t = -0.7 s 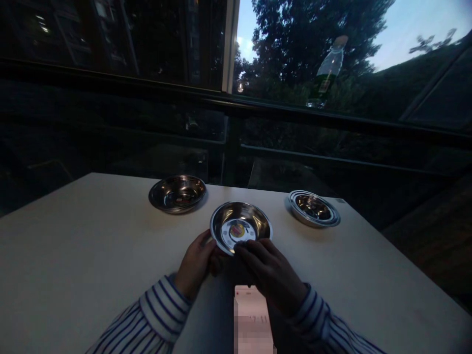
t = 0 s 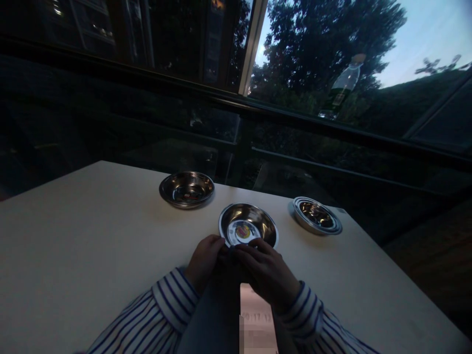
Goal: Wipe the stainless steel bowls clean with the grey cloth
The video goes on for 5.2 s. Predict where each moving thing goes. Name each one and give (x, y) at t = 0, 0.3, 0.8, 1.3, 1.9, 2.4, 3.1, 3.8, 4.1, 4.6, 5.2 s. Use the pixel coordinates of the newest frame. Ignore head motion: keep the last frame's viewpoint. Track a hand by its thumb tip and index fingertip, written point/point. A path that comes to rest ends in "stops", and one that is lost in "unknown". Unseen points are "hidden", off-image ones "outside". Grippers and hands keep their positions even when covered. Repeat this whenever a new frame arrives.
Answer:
stainless steel bowl with sticker: (249, 227) (246, 229) (244, 229) (245, 227) (242, 229) stops
grey cloth: (240, 264) (250, 266) (250, 262) (236, 260) (257, 262) (263, 261) (254, 261) (251, 261) (228, 259) (244, 264) (257, 258)
left hand: (227, 238)/(228, 244) (224, 237)/(226, 244) (222, 236)/(223, 242) (228, 237)/(224, 244) (223, 235)/(219, 227) (221, 235)/(220, 224) stops
right hand: (244, 264)/(232, 257) (251, 265)/(242, 264) (251, 265)/(242, 260) (237, 263)/(230, 255) (262, 265)/(250, 255) (267, 259)/(254, 250) (257, 259)/(246, 250) (254, 259)/(244, 250) (229, 261)/(221, 251) (248, 260)/(236, 252) (261, 260)/(248, 247)

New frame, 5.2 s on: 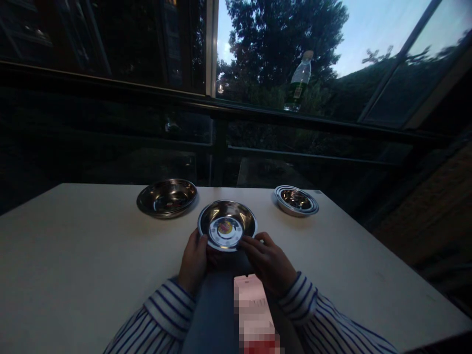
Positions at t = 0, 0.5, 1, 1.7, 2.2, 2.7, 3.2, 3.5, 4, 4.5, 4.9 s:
grey cloth: (247, 252) (256, 242) (260, 235) (261, 236) hidden hidden hidden hidden hidden hidden hidden
right hand: (251, 252)/(238, 243) (263, 244)/(248, 235) (261, 231)/(251, 223) (262, 230)/(250, 223) (244, 211)/(240, 212) (253, 214)/(247, 218) (232, 206)/(228, 208) (218, 211)/(213, 213) (214, 215)/(210, 218) (255, 214)/(252, 217) (249, 212)/(245, 214)

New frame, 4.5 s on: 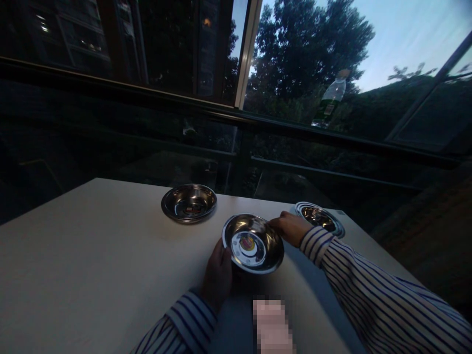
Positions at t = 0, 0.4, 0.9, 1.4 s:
right hand: (275, 229)/(271, 232) (269, 226)/(264, 228) (231, 228)/(225, 228) (232, 237)/(223, 236)

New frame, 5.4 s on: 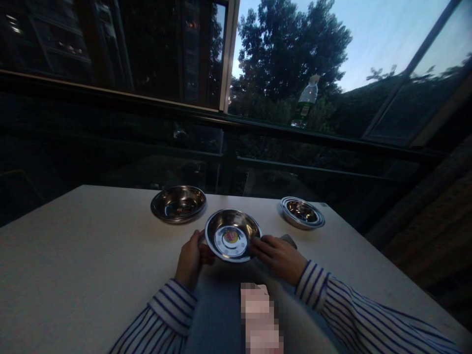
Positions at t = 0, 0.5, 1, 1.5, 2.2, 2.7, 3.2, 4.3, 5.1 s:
grey cloth: (284, 244) (278, 245) (281, 241) (269, 248) (269, 242) (270, 240) (269, 229) (299, 224) (283, 216)
left hand: (201, 232)/(210, 231) (195, 229)/(198, 228) (273, 252)/(265, 238) (266, 240)/(265, 237) (263, 237)/(264, 235) (255, 231)/(254, 229) (241, 200)/(240, 206) (290, 203)/(287, 200) (284, 211)/(282, 207)
right hand: (262, 255)/(250, 249) (281, 231)/(278, 221) (285, 236)/(283, 223) (279, 246)/(277, 227) (268, 260)/(269, 239) (292, 235)/(286, 233) (304, 225)/(299, 224) (293, 240)/(286, 230) (287, 212)/(280, 201)

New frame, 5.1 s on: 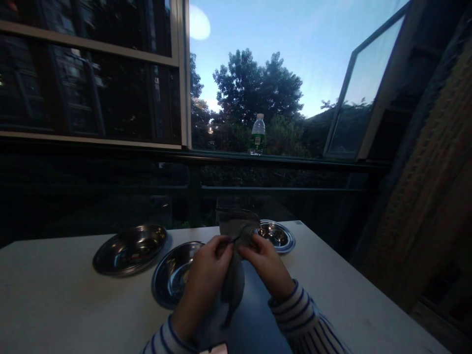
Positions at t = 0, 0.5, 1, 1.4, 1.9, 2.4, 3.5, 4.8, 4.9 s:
grey cloth: (236, 251) (229, 256) (222, 248) (219, 246) (223, 248) (220, 245) (213, 249) (229, 257) (233, 255)
left hand: (237, 245)/(237, 240) (197, 225)/(194, 224) (184, 228)/(182, 225) (183, 229)/(180, 229) (189, 225)/(185, 228) (220, 233)/(216, 229) (196, 225)/(190, 219) (208, 233)/(209, 228) (204, 234)/(203, 229)
right hand: (237, 246)/(232, 235) (262, 226)/(265, 219) (263, 225)/(259, 223) (266, 226)/(262, 224) (260, 221)/(260, 223) (227, 241)/(218, 234) (232, 243)/(231, 217) (228, 251)/(226, 246) (232, 249)/(230, 239)

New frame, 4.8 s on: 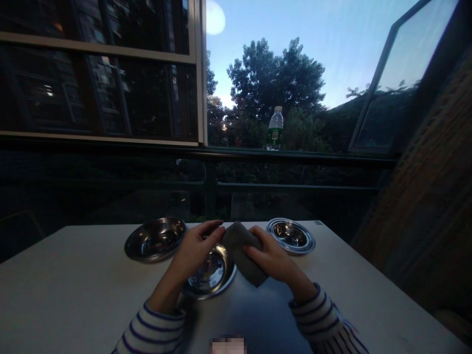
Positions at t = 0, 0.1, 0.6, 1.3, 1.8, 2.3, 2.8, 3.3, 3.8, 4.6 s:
stainless steel bowl with sticker: (208, 268) (208, 268) (208, 267) (217, 265) (226, 250) (212, 228) (212, 230) (212, 227) (214, 226) (218, 226)
grey cloth: (246, 253) (249, 251) (265, 262) (259, 266) (245, 238) (228, 222) (222, 228) (223, 235) (221, 238) (228, 236)
left hand: (225, 228)/(225, 223) (221, 229)/(220, 224) (219, 296)/(221, 293) (218, 255)/(219, 257) (218, 229)/(223, 233) (213, 217)/(219, 218) (214, 221)/(220, 219) (214, 221)/(220, 220) (212, 221)/(220, 220) (218, 223)/(223, 220)
right hand: (245, 247)/(242, 242) (249, 245)/(246, 235) (269, 244)/(258, 244) (263, 247)/(258, 242) (250, 243)/(244, 223) (228, 233)/(222, 216) (225, 238)/(217, 226) (223, 241)/(215, 230) (220, 244)/(216, 232) (224, 242)/(220, 229)

